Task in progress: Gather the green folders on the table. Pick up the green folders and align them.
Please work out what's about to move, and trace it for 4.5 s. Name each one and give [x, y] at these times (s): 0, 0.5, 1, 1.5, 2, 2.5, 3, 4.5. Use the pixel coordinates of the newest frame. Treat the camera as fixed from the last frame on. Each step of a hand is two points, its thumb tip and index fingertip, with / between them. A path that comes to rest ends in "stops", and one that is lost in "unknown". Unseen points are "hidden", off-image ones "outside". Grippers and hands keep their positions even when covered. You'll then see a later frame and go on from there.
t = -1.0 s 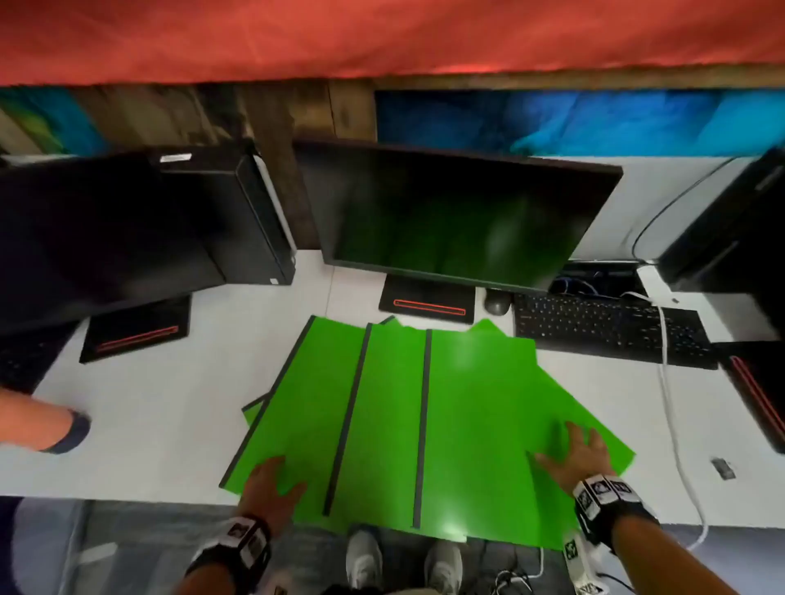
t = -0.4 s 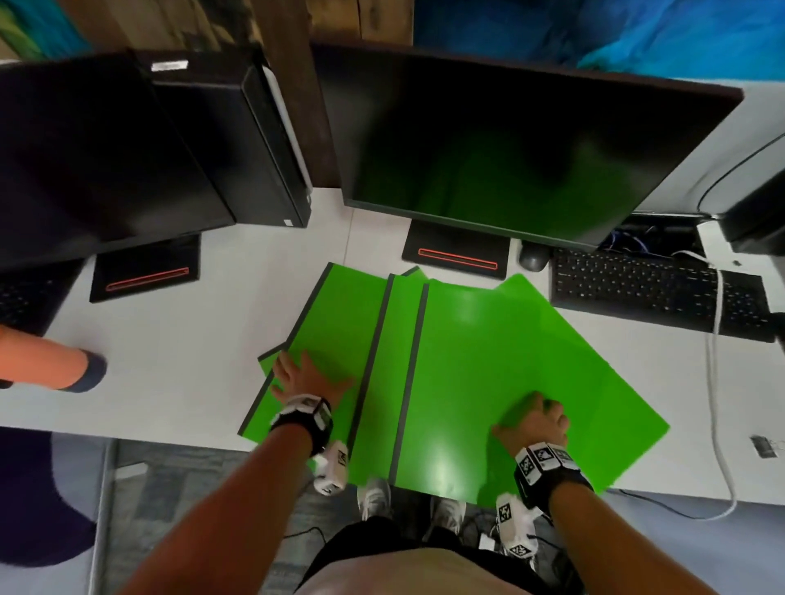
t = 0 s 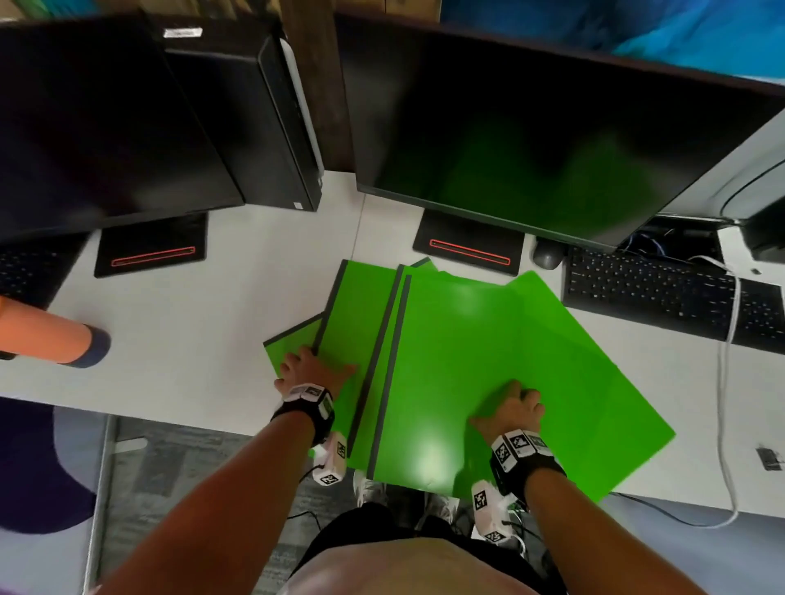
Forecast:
green folder with dark spine: [451, 386] [442, 387] [451, 342] [480, 329] [515, 406] [480, 416] [473, 411] [424, 365]
green folder with dark spine: [292, 348] [292, 348] [292, 348] [292, 348] [327, 358] [322, 338] [354, 396] hidden
left hand: [357, 365]/[305, 353] [393, 381]/[362, 365] [382, 364]/[378, 340] [408, 351]/[374, 319] [405, 384]/[372, 330] [407, 325]/[361, 293] [397, 321]/[372, 312] [341, 311]/[343, 302]
right hand: [472, 423]/[512, 388] [455, 410]/[497, 380] [483, 374]/[504, 379] [513, 367]/[520, 359] [551, 402]/[560, 399] [509, 411]/[520, 406] [508, 411]/[516, 405] [497, 345]/[514, 329]

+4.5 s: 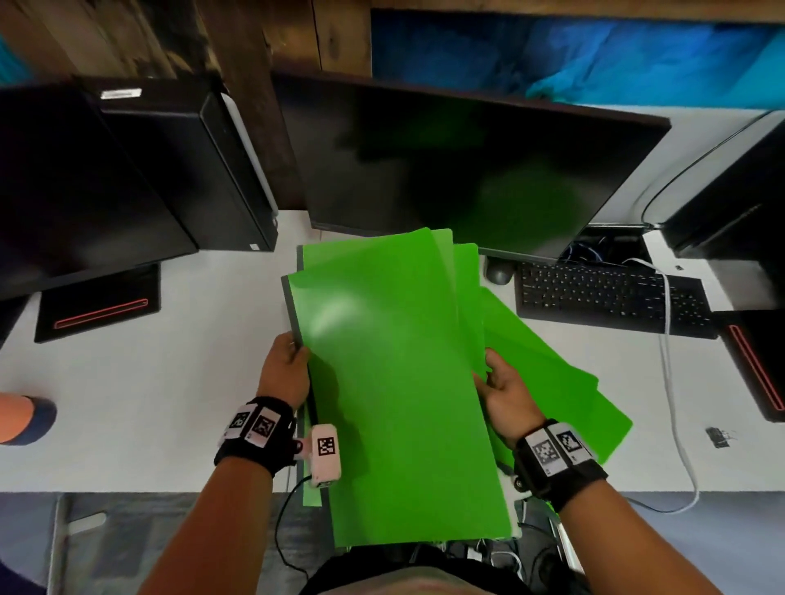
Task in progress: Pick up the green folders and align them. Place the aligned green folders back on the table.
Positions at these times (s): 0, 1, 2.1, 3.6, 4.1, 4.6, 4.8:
green folder with dark spine: [392, 393] [383, 299] [325, 331] [438, 311] [436, 342] [434, 332] [406, 314]
green folder with dark spine: [546, 386] [546, 386] [474, 393] hidden hidden hidden hidden
left hand: [305, 348]/[307, 339] [295, 299]/[290, 288] [288, 359]/[287, 355] [336, 326]/[373, 319] [360, 351]/[350, 318] [350, 348]/[351, 340] [320, 339]/[321, 321]
right hand: [459, 364]/[474, 346] [449, 334]/[456, 305] [499, 377]/[548, 338] [473, 352]/[492, 326] [484, 356]/[493, 337] [488, 346]/[501, 320] [457, 333]/[464, 313]

